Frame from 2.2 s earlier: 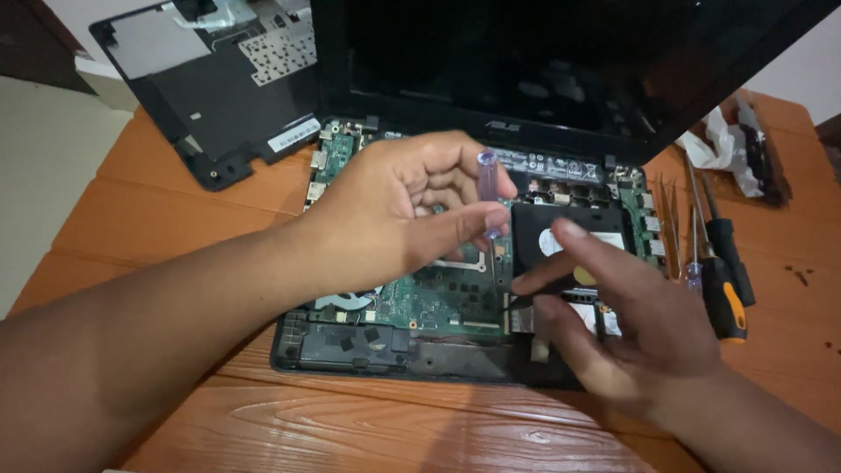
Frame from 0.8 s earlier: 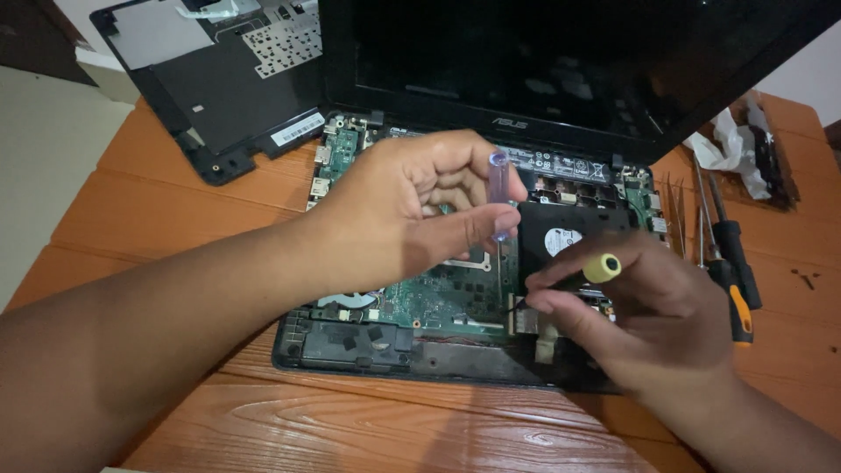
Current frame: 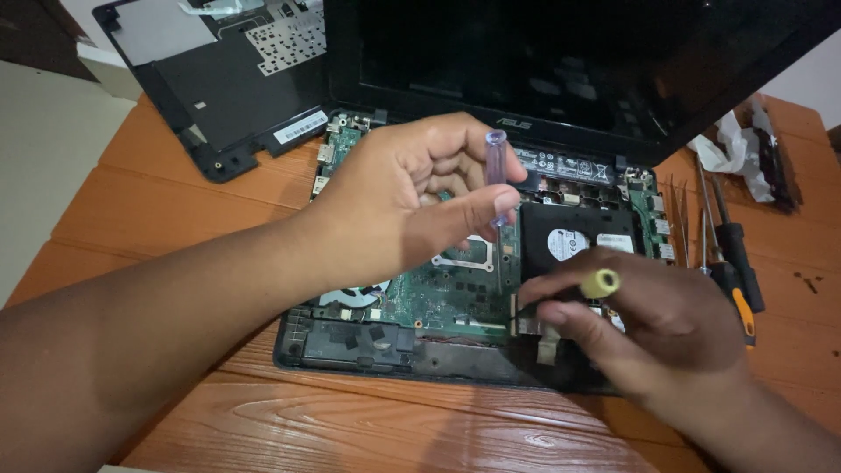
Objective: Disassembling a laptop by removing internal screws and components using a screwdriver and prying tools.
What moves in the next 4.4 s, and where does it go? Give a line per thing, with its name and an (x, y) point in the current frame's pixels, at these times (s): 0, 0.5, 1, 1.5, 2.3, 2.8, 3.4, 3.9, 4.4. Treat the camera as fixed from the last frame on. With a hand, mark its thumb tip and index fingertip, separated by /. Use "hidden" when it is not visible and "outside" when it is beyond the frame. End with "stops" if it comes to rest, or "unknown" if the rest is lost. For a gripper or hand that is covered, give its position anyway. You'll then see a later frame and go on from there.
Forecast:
clear purple-handled screwdriver: (498, 208) (497, 206) (472, 146) (474, 154) (478, 155) (479, 157) (485, 164) (484, 168) (501, 205)
black prying tool with yellow cap: (565, 294) (593, 282) (522, 312) (532, 311) (547, 298) (538, 320) (534, 296) (535, 297) (636, 265)
left hand: (517, 202)/(516, 183) (517, 199)/(519, 181) (482, 130)/(483, 119) (487, 135)/(489, 126) (491, 139)/(493, 126) (494, 144)/(496, 129) (502, 150)/(504, 135) (502, 151)/(500, 135) (517, 199)/(523, 178)
right hand: (542, 308)/(525, 293) (570, 292)/(555, 276) (520, 319)/(503, 303) (521, 323)/(504, 308) (528, 312)/(522, 313) (527, 334)/(510, 315) (516, 316)/(518, 317) (508, 318)/(518, 312) (613, 273)/(562, 272)

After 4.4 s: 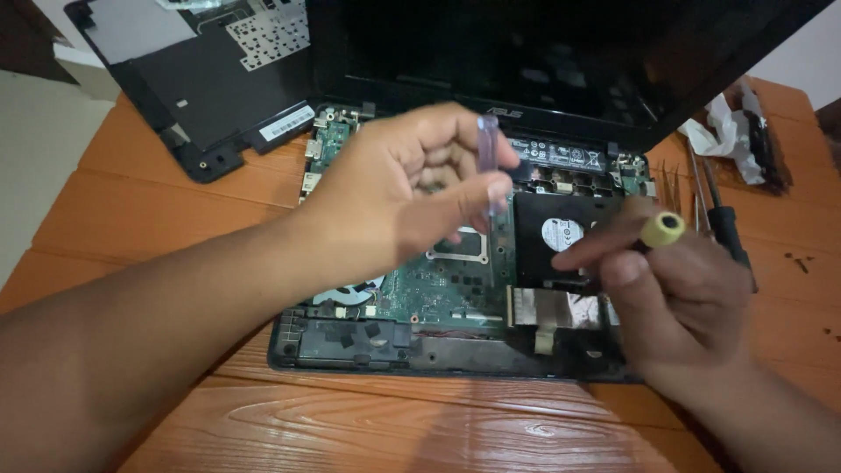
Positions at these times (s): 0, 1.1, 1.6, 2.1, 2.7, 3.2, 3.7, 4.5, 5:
clear purple-handled screwdriver: (491, 197) (497, 216) (498, 216) (500, 221) (498, 219) (494, 213) stops
black prying tool with yellow cap: (628, 252) (587, 281) (578, 288) (558, 259) (550, 278) (551, 278) (547, 275) (552, 274) (558, 278)
left hand: (507, 190)/(512, 169) (515, 212)/(520, 188) (515, 214)/(520, 189) (517, 220)/(528, 192) (515, 217)/(522, 191) (513, 209)/(517, 183) stops
right hand: (605, 262)/(555, 262) (558, 280)/(549, 285) (534, 291)/(544, 284) (508, 287)/(561, 185) (536, 291)/(552, 230) (529, 293)/(552, 220) (533, 295)/(557, 219) (542, 287)/(555, 212) (533, 293)/(571, 212)

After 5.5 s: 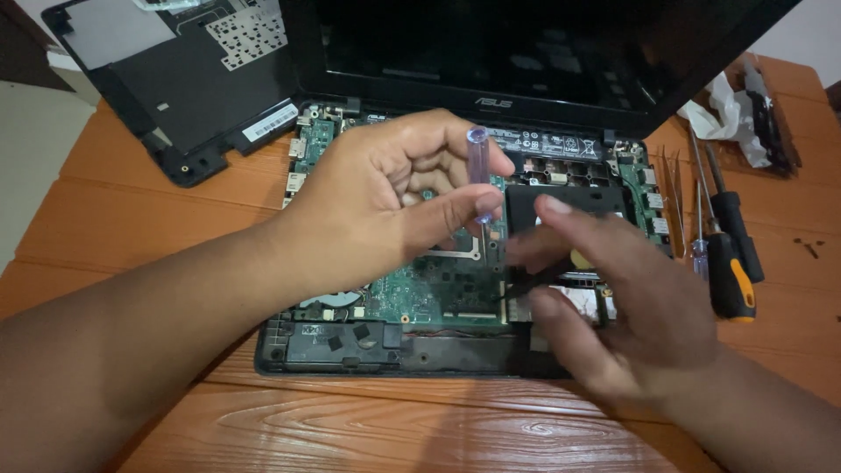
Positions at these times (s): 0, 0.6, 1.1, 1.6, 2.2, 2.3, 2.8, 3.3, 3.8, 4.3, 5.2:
clear purple-handled screwdriver: (482, 208) (481, 209) (483, 209) (443, 126) (420, 105) (413, 99) (421, 119) (435, 136) (438, 139) (442, 142) (446, 145)
black prying tool with yellow cap: (549, 272) (551, 277) (545, 271) (543, 255) (587, 214) (596, 214) (541, 230) stops
left hand: (498, 202)/(503, 174) (501, 202)/(504, 174) (503, 204)/(506, 177) (450, 115)/(455, 86) (425, 85)/(432, 57) (421, 80)/(427, 53) (435, 95)/(443, 64) (449, 113)/(459, 82) (453, 118)/(462, 83) (456, 120)/(467, 86) (462, 127)/(473, 90)
right hand: (540, 288)/(546, 208) (526, 292)/(551, 213) (530, 288)/(565, 197) (522, 278)/(513, 262) (554, 232)/(552, 227) (561, 221)/(553, 215) (552, 223)/(533, 221) (546, 225)/(527, 226) stops

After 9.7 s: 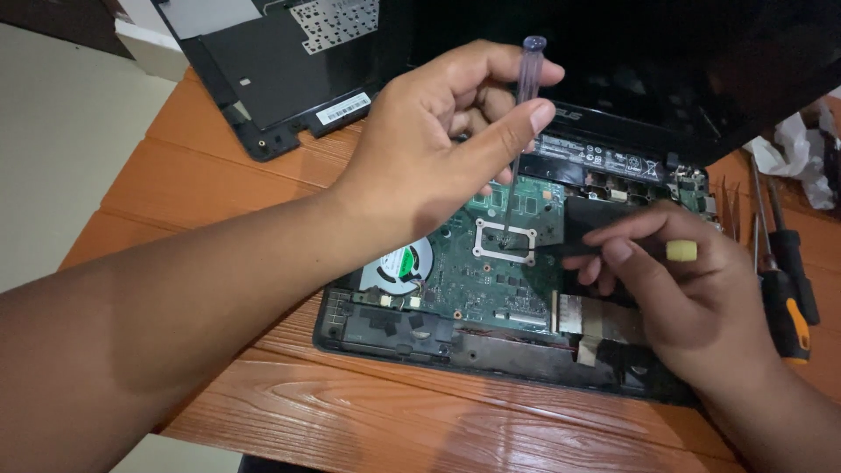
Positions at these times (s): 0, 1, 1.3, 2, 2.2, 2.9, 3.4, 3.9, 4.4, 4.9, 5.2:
clear purple-handled screwdriver: (522, 134) (546, 155) (553, 174) (550, 162) (530, 128) (522, 129) (524, 130) (524, 132) (524, 133) (536, 144) (536, 142)
black prying tool with yellow cap: (598, 250) (644, 255) (644, 246) (636, 233) (631, 233) (597, 240) (596, 245) (593, 253) (606, 251) stops
left hand: (544, 112)/(555, 77) (571, 156)/(584, 105) (578, 182)/(594, 124) (574, 160)/(588, 105) (550, 118)/(562, 62) (544, 111)/(558, 62) (548, 114)/(559, 66) (548, 115)/(559, 66) (550, 117)/(562, 68) (562, 138)/(574, 83) (561, 135)/(573, 81)
right hand: (613, 239)/(587, 245) (677, 200)/(648, 243) (673, 199)/(645, 239) (647, 210)/(630, 225) (651, 218)/(633, 224) (618, 235)/(595, 236) (619, 238)/(596, 242) (616, 245)/(590, 248) (630, 237)/(608, 246) stops

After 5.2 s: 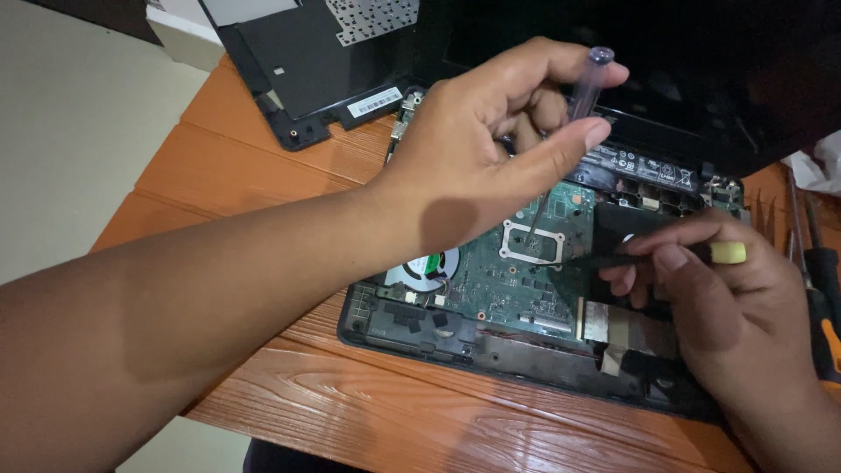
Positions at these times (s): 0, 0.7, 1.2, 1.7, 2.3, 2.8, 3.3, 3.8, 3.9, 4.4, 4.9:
clear purple-handled screwdriver: (572, 138) (580, 151) (580, 154) (579, 157) (578, 165) stops
left hand: (599, 132)/(615, 77) (607, 152)/(631, 95) (610, 153)/(630, 98) (611, 154)/(632, 101) (613, 161)/(633, 109) (613, 165)/(633, 113) (611, 173)/(632, 117) (611, 178)/(632, 122) (612, 180)/(633, 122) (610, 181)/(633, 121) (610, 173)/(629, 119)
right hand: (660, 241)/(633, 254) (657, 243)/(629, 254) (654, 245)/(625, 256) (651, 248)/(622, 256) (647, 250)/(619, 260) (643, 250)/(614, 259) (644, 253)/(615, 259) (639, 256)/(613, 261) (639, 256)/(614, 262) (641, 252)/(615, 258) (646, 248)/(616, 255)

